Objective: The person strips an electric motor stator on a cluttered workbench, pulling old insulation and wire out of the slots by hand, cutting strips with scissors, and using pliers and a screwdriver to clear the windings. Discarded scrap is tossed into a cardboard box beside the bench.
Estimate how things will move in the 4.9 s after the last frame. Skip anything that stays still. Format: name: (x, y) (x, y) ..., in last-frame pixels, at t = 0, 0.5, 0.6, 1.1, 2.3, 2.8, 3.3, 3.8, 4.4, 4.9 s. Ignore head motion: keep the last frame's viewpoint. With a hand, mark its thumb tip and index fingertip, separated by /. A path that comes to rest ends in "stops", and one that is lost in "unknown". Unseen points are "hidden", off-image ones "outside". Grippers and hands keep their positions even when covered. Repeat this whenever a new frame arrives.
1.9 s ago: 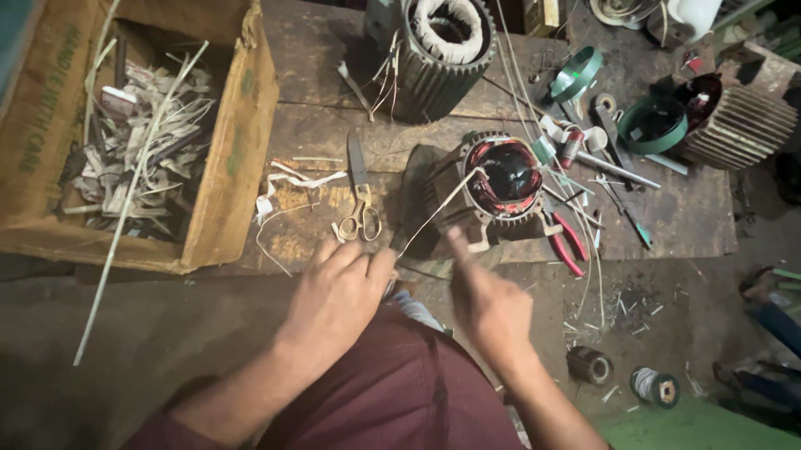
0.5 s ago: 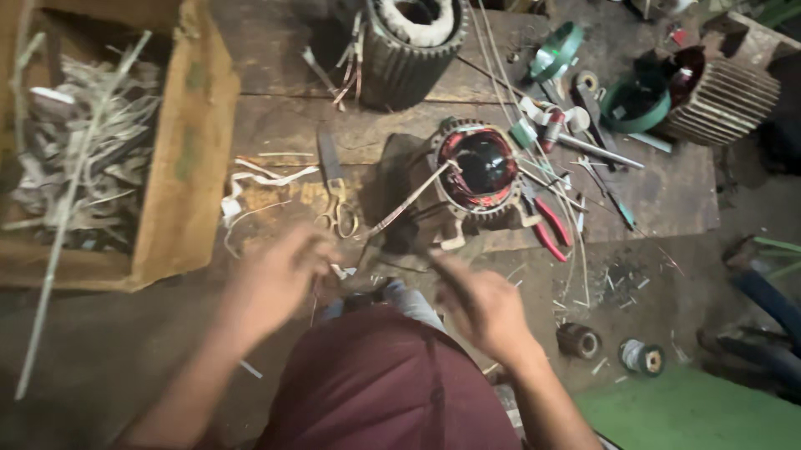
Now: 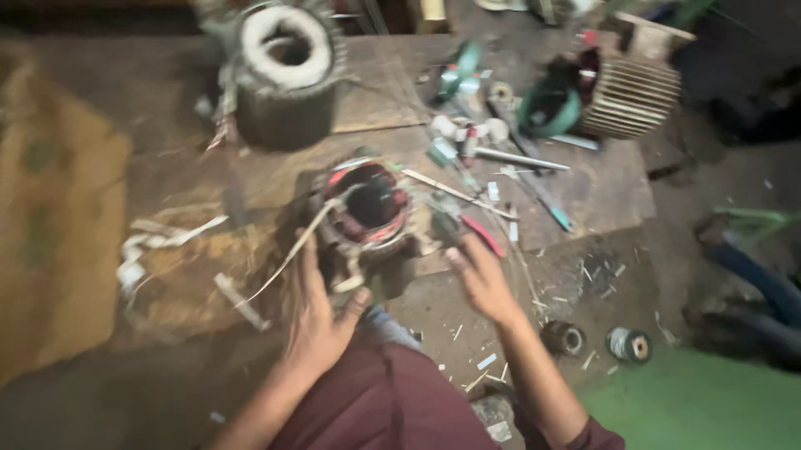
motor stator with copper windings: (363, 219) (361, 211) (362, 211) (378, 180) stops
small dark scraping blade: (444, 233) (412, 292) (399, 288) hidden (397, 245) (366, 307) (343, 279) (339, 304) (351, 276) (340, 287)
left hand: (369, 283)/(308, 223) (343, 230)/(319, 175) (340, 205)/(330, 161) (332, 25)/(361, 96) (313, 303)/(321, 288) (321, 317)/(322, 303) (303, 310)/(308, 294) (316, 301)/(314, 291) (293, 307)/(307, 286) (299, 313)/(309, 289)
right hand: (448, 254)/(449, 242) (422, 324)/(418, 315) (409, 325)/(404, 314) (375, 317)/(367, 301) (412, 261)/(413, 253) (383, 297)/(384, 280) (375, 300)/(371, 280) (364, 315)/(361, 296) (370, 288)/(372, 268) (371, 297)/(368, 280)

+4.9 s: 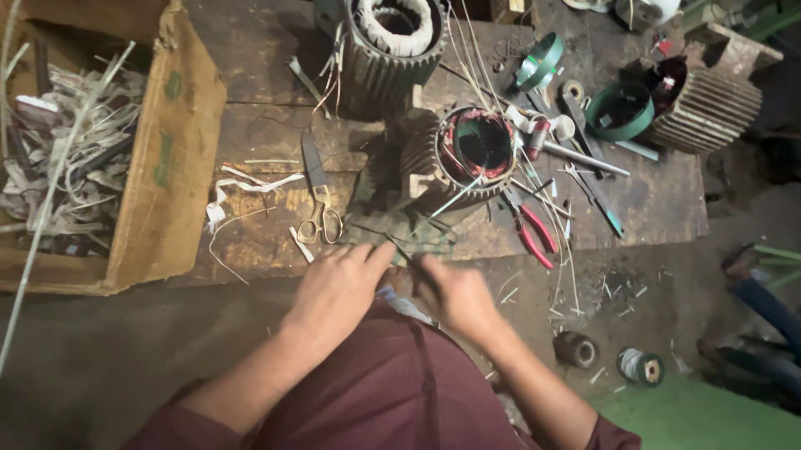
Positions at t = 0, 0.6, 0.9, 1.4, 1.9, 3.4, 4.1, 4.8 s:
small dark scraping blade: (404, 255) (427, 253) (438, 225) (417, 260) (415, 245) (420, 242) (468, 218) (440, 239)
left hand: (374, 271)/(386, 250) (378, 267)/(390, 242) (372, 269)/(391, 242) (398, 266)/(404, 258) (372, 265)/(389, 245) (376, 266)/(388, 252) (385, 261)/(395, 247) (375, 267)/(387, 251)
right hand: (433, 269)/(433, 252) (435, 261)/(437, 240) (435, 263)/(438, 248) (431, 272)/(429, 254) (427, 264)/(428, 238) (428, 258)/(434, 246) (452, 255)/(453, 232) (430, 264)/(428, 241)

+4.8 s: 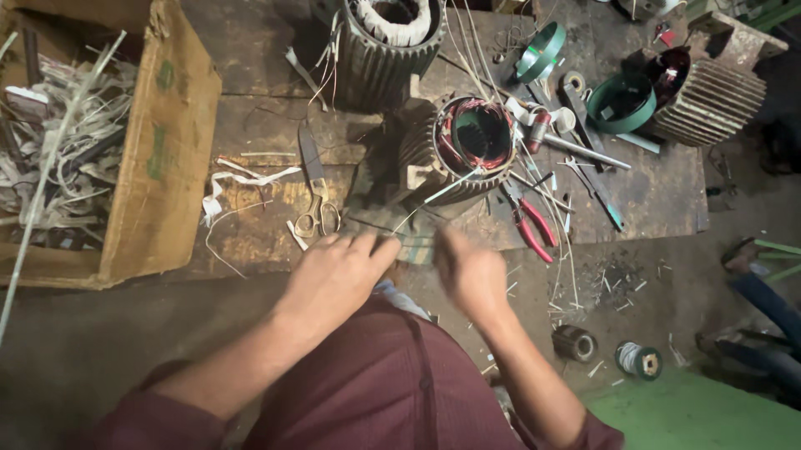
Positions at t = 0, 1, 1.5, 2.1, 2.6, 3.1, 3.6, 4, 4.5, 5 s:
small dark scraping blade: (438, 233) (432, 233) (433, 221) (432, 231) (431, 220) (433, 231) (405, 253) (427, 208) (433, 239) (401, 251)
left hand: (372, 261)/(385, 245) (372, 252)/(380, 241) (375, 256)/(379, 240) (369, 252)/(378, 242) (373, 255)/(378, 244) (366, 255)/(384, 241) (385, 260)/(389, 250) (366, 252)/(381, 240) (389, 253)/(389, 244) (370, 252)/(380, 237)
right hand: (428, 258)/(426, 235) (427, 255)/(429, 235) (420, 256)/(426, 247) (424, 255)/(426, 240) (417, 255)/(424, 246) (430, 249)/(435, 239) (424, 262)/(426, 255) (420, 249)/(429, 244) (435, 254)/(438, 247) (418, 253)/(425, 246)

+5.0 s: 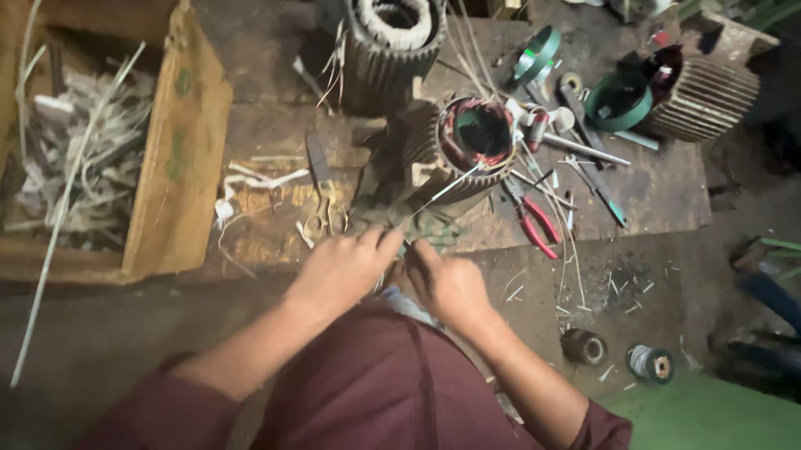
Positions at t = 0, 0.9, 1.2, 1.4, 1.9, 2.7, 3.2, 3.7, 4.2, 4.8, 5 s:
motor stator with copper windings: (466, 144) (463, 146) (458, 159) (471, 167) (433, 165) (417, 171) (438, 166) (431, 162) stops
small dark scraping blade: (408, 247) (510, 238) (555, 222) (572, 194) (528, 187) hidden hidden hidden hidden hidden hidden
left hand: (378, 248)/(387, 232) (449, 157)/(463, 65) (449, 189)/(435, 111) (483, 206)/(441, 167) (452, 199)/(421, 210) (408, 235)/(387, 230) (442, 199)/(467, 179) (458, 187)/(463, 173) (463, 191)/(477, 178) stops
right hand: (425, 249)/(431, 242) (511, 251)/(505, 250) (554, 233)/(549, 224) (570, 201)/(574, 186) (527, 196)/(527, 170) (494, 203)/(487, 171) (491, 236)/(478, 225) (434, 237)/(435, 220) (437, 237)/(446, 209) (471, 209)/(477, 195) (474, 225)/(477, 211)

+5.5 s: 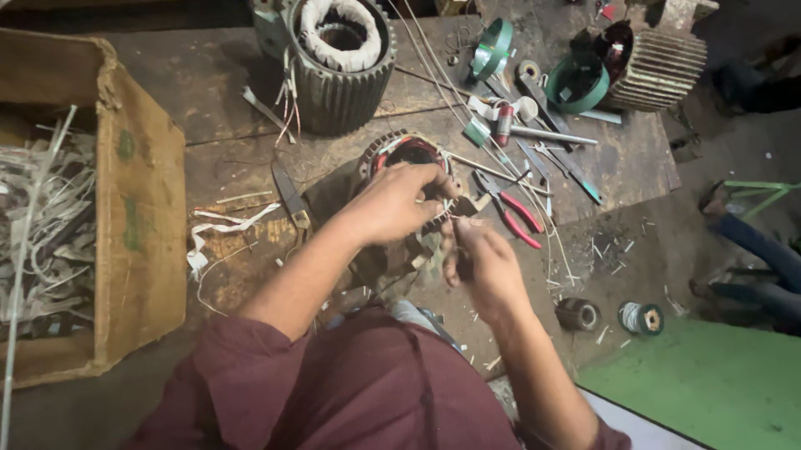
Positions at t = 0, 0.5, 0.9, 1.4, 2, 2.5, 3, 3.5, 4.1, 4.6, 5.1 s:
red-handled pliers: (509, 209) (509, 209) (509, 209) (509, 209) (509, 209) (509, 209) (509, 209) (504, 200) (533, 235) (452, 227) (448, 222)
left hand: (442, 206)/(451, 189) (441, 208)/(449, 190) (443, 208)/(446, 191) (443, 208)/(446, 191) (442, 208)/(445, 190) (441, 208)/(446, 192) (437, 208)/(443, 192) (464, 242)/(454, 218) (444, 240)/(434, 229) (444, 241)/(434, 233) (435, 249)/(432, 240)
right hand: (457, 225)/(451, 224) (458, 231)/(452, 230) (453, 230)/(451, 223) (470, 228)/(451, 235) (474, 237)/(475, 233) (479, 245)/(478, 243) (476, 262)/(476, 264) (496, 213)/(516, 192) (523, 253)/(526, 254) (475, 253)/(471, 238) (458, 251)/(457, 246)

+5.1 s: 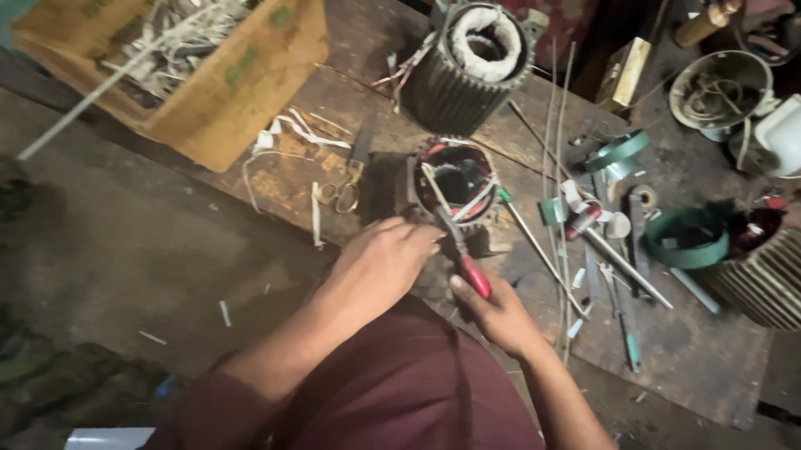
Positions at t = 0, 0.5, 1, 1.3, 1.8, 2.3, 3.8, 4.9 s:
red-handled pliers: (464, 256) (469, 278) (461, 336) (439, 306) (428, 311) (435, 314) (444, 310) (443, 296)
left hand: (425, 245)/(429, 236) (359, 213)/(370, 200) (433, 221)/(431, 209) (477, 234)/(464, 220) (479, 230)/(469, 219) (479, 231)/(467, 219) stops
right hand: (452, 280)/(456, 280) (458, 293)/(462, 290) (440, 343)/(447, 350) (421, 329)/(433, 343) (407, 309)/(438, 306) (417, 325)/(463, 298) (415, 327)/(455, 295) (421, 305)/(443, 321)

